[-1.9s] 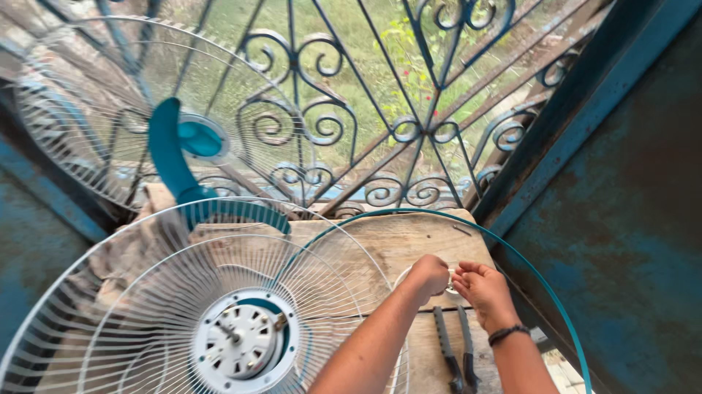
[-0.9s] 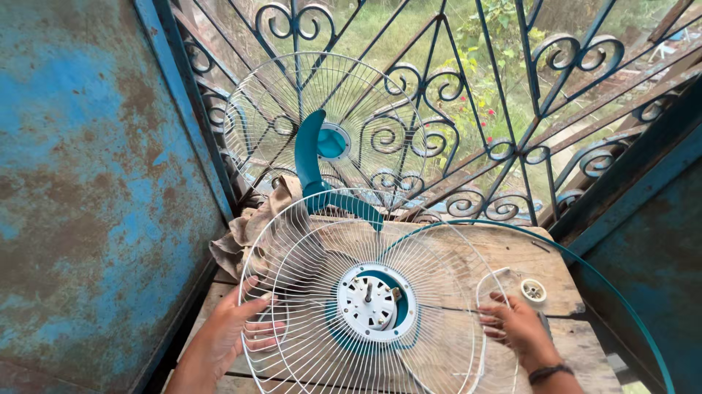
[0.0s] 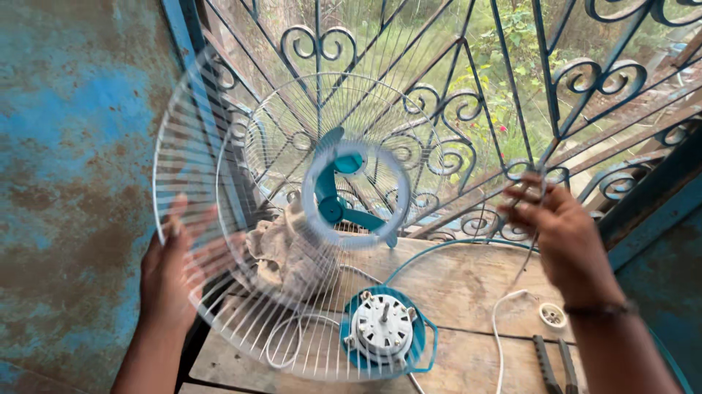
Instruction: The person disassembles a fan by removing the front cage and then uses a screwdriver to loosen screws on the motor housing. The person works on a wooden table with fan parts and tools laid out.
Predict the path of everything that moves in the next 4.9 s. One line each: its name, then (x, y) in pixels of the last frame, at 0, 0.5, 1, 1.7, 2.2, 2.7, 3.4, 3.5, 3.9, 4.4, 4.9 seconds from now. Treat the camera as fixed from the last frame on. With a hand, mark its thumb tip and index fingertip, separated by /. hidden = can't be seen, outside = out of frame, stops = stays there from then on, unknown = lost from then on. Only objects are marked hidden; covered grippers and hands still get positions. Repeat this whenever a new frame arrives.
white wire fan cage with open centre ring: (353, 195) (433, 122) (500, 166) (509, 174) (538, 175) (548, 173) (540, 173) stops
left hand: (180, 229)/(185, 201) (302, 155)/(288, 129) (380, 197)/(381, 183) (404, 200)/(402, 191) (432, 205)/(429, 187) (437, 200)/(433, 178) (440, 215)/(425, 183) (436, 217)/(423, 187) (402, 269)/(397, 265) (397, 281)/(389, 292) (388, 282)/(386, 287)
right hand: (528, 206)/(522, 182) (559, 165)/(576, 143) (595, 203)/(611, 192) (612, 212)/(617, 199) (647, 192)/(650, 183) (641, 213)/(668, 197) (585, 223)/(603, 215) (556, 235)/(563, 228) (423, 306)/(416, 301) (413, 318)/(407, 309) (407, 313)/(406, 308)

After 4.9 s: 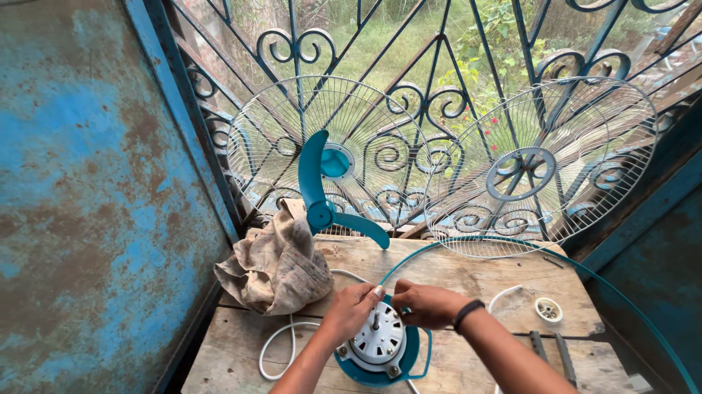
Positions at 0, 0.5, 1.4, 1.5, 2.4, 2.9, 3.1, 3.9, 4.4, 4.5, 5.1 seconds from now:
left hand: (380, 291)/(379, 295) (378, 296)/(380, 296) (356, 276)/(361, 277) (355, 283)/(356, 280) (360, 307)/(368, 303) (360, 304)/(363, 293) (358, 293)/(359, 283) (459, 347)/(462, 342) (520, 347)/(517, 329) (535, 334)/(533, 310) (543, 319)/(548, 302)
right hand: (402, 322)/(401, 316) (401, 320)/(401, 315) (406, 325)/(402, 314) (405, 324)/(403, 314) (405, 362)/(414, 357) (398, 382)/(408, 371) (399, 379)/(408, 370) (471, 344)/(456, 339) (525, 341)/(514, 328) (546, 330)/(537, 319) (555, 307)/(550, 302)

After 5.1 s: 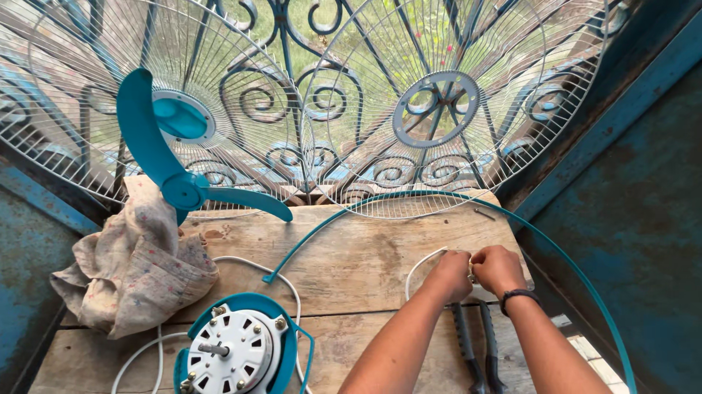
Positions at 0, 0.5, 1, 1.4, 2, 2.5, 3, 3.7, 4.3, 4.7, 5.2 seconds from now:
left hand: (462, 281)/(469, 261) (458, 278)/(464, 261) (314, 261)/(316, 249) (232, 314)/(230, 301) (224, 345)/(225, 331) (219, 381)/(220, 359) (222, 373)/(216, 358) (321, 349)/(324, 341) (464, 311)/(467, 292) (464, 298)/(469, 280) (462, 304)/(466, 277)
right hand: (477, 266)/(473, 260) (469, 267)/(467, 258) (332, 255)/(332, 245) (249, 308)/(249, 293) (249, 371)/(251, 353) (230, 383)/(230, 372) (230, 380)/(232, 367) (353, 327)/(343, 323) (473, 287)/(468, 283) (477, 277)/(477, 272) (474, 264)/(471, 258)

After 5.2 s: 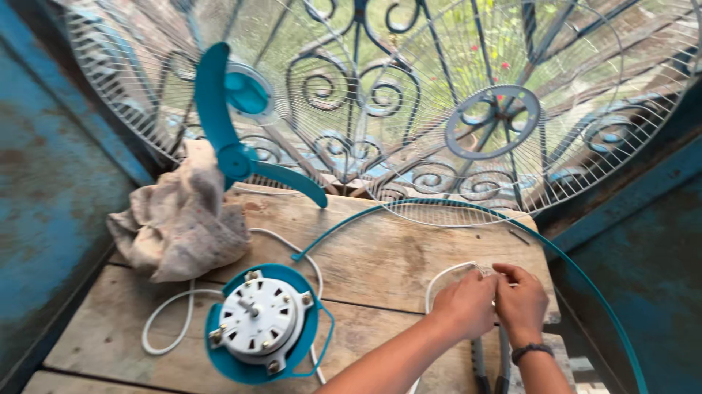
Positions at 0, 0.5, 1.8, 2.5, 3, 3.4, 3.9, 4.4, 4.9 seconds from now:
teal fan motor housing with white cord: (263, 322) (263, 322) (246, 356) (240, 374) (244, 370) (246, 372) (259, 367) (242, 360) (212, 323)
left hand: (484, 311)/(491, 285) (332, 248)/(328, 233) (247, 313)/(262, 287) (226, 348)/(242, 323) (217, 372)/(236, 349) (200, 373)/(230, 342) (250, 355)/(268, 353) (240, 356)/(264, 308) (228, 333)/(250, 251)
right hand: (500, 274)/(498, 267) (346, 288)/(340, 287) (321, 311)/(320, 311) (322, 345)/(324, 340) (305, 371)/(314, 354) (320, 353)/(319, 340) (316, 350)/(318, 337) (300, 339)/(313, 327) (267, 325)/(300, 268)

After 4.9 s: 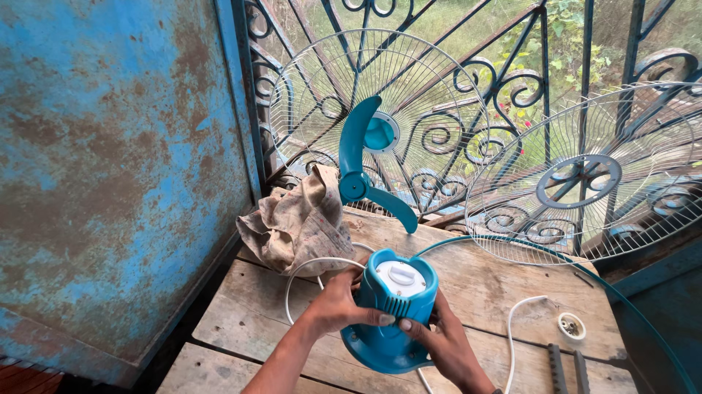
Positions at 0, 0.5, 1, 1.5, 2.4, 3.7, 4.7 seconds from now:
teal fan motor housing with white cord: (393, 310) (395, 321) (402, 327) (420, 336) (403, 331) (400, 325) (411, 331)
black-handled screwdriver: hidden hidden hidden hidden hidden (437, 312) (473, 322)
left hand: (386, 323)/(380, 259) (382, 351)/(386, 273) (401, 346)/(394, 273) (424, 343)/(411, 282) (397, 336)/(387, 275) (393, 303)/(394, 270) (414, 332)/(401, 278)
right hand: (403, 323)/(417, 280) (399, 354)/(424, 293) (403, 364)/(434, 298) outside (467, 327)/(454, 307) (460, 327)/(439, 314) (463, 322)/(457, 319)

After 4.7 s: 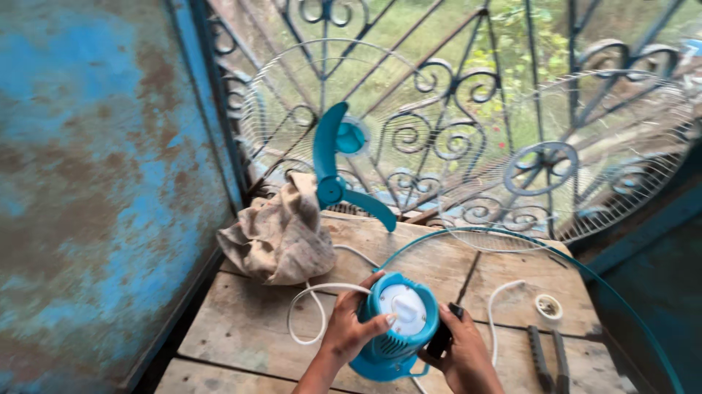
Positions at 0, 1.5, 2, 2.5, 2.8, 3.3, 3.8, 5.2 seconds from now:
teal fan motor housing with white cord: (395, 324) (386, 335) stops
black-handled screwdriver: (455, 309) (448, 358) (449, 344) (442, 338) (439, 335) (441, 333) stops
left hand: (394, 323)/(380, 274) (380, 302)/(384, 298) (381, 296)/(385, 300) stops
right hand: (445, 310)/(440, 308) (455, 367)/(449, 348) (452, 351)/(442, 333) (449, 343)/(437, 333) (446, 337)/(439, 331) (447, 333)/(437, 324) (448, 332)/(438, 322) (445, 326)/(440, 323)

